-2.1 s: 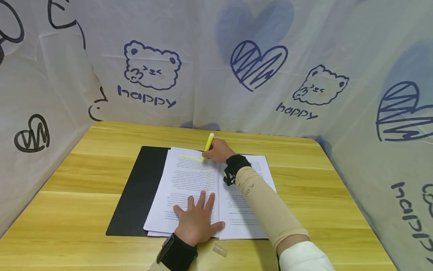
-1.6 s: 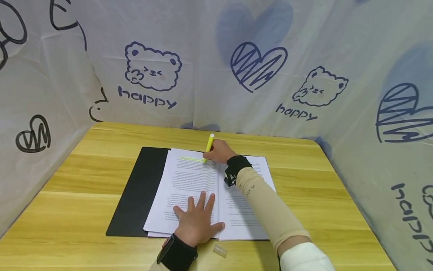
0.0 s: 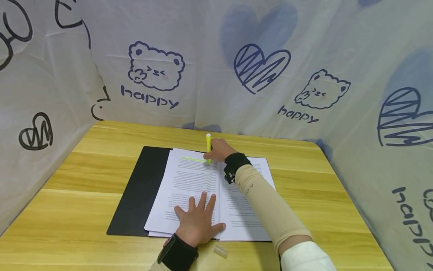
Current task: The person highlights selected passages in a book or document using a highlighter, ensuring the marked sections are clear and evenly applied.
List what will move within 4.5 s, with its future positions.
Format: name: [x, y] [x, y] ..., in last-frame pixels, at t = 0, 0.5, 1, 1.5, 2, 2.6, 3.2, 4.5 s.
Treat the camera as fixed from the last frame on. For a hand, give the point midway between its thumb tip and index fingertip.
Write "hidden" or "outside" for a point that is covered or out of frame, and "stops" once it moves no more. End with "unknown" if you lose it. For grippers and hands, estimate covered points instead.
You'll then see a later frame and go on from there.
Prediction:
yellow highlighter: [209, 148] [209, 148] [208, 147] [215, 141] [201, 143] [190, 148] stops
right hand: [207, 154] [207, 154] [207, 153] [212, 150] [196, 148] [185, 152] stops

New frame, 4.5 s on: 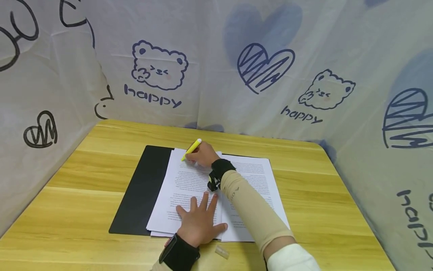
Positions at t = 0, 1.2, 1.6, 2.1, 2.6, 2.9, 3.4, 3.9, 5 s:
yellow highlighter: [192, 149] [193, 151] [193, 149] [191, 149] [192, 149] [192, 149] [195, 149] [197, 149] [201, 149]
right hand: [188, 154] [188, 155] [188, 154] [187, 155] [187, 154] [188, 154] [190, 155] [192, 156] [197, 156]

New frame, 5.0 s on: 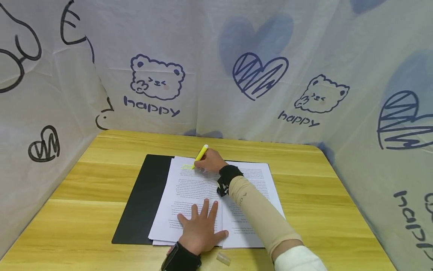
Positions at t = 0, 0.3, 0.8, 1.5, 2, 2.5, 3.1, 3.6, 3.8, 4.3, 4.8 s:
yellow highlighter: [200, 156] [202, 156] [204, 155] [206, 155] [206, 155] [208, 155] [209, 155] stops
right hand: [196, 162] [198, 162] [201, 162] [203, 162] [204, 162] [204, 162] [206, 162] stops

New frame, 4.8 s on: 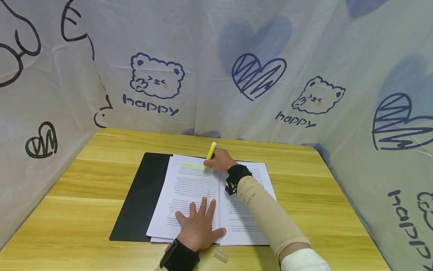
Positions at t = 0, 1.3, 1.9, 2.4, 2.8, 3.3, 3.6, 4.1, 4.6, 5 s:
yellow highlighter: [210, 154] [209, 154] [206, 153] [212, 145] [197, 150] [191, 155] [191, 155] [190, 156] [191, 156] [194, 155]
right hand: [207, 162] [207, 162] [206, 160] [208, 152] [194, 156] [188, 161] [186, 161] [186, 161] [188, 162] [190, 162]

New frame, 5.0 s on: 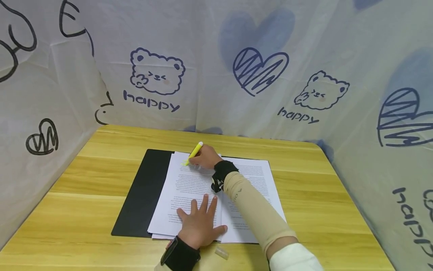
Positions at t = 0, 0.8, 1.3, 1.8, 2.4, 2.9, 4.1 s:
yellow highlighter: [195, 152] [200, 153] [202, 153] [203, 152] [204, 152] [206, 151] [210, 152]
right hand: [191, 159] [196, 159] [200, 159] [201, 159] [202, 159] [204, 158] [208, 159]

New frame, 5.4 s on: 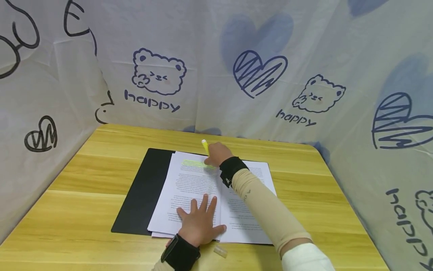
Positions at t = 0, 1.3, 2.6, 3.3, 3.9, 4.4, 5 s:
yellow highlighter: [207, 151] [191, 153] [195, 153] [204, 154] [213, 155] [219, 148] [252, 180]
right hand: [207, 157] [187, 159] [191, 161] [201, 161] [210, 161] [216, 156] [243, 178]

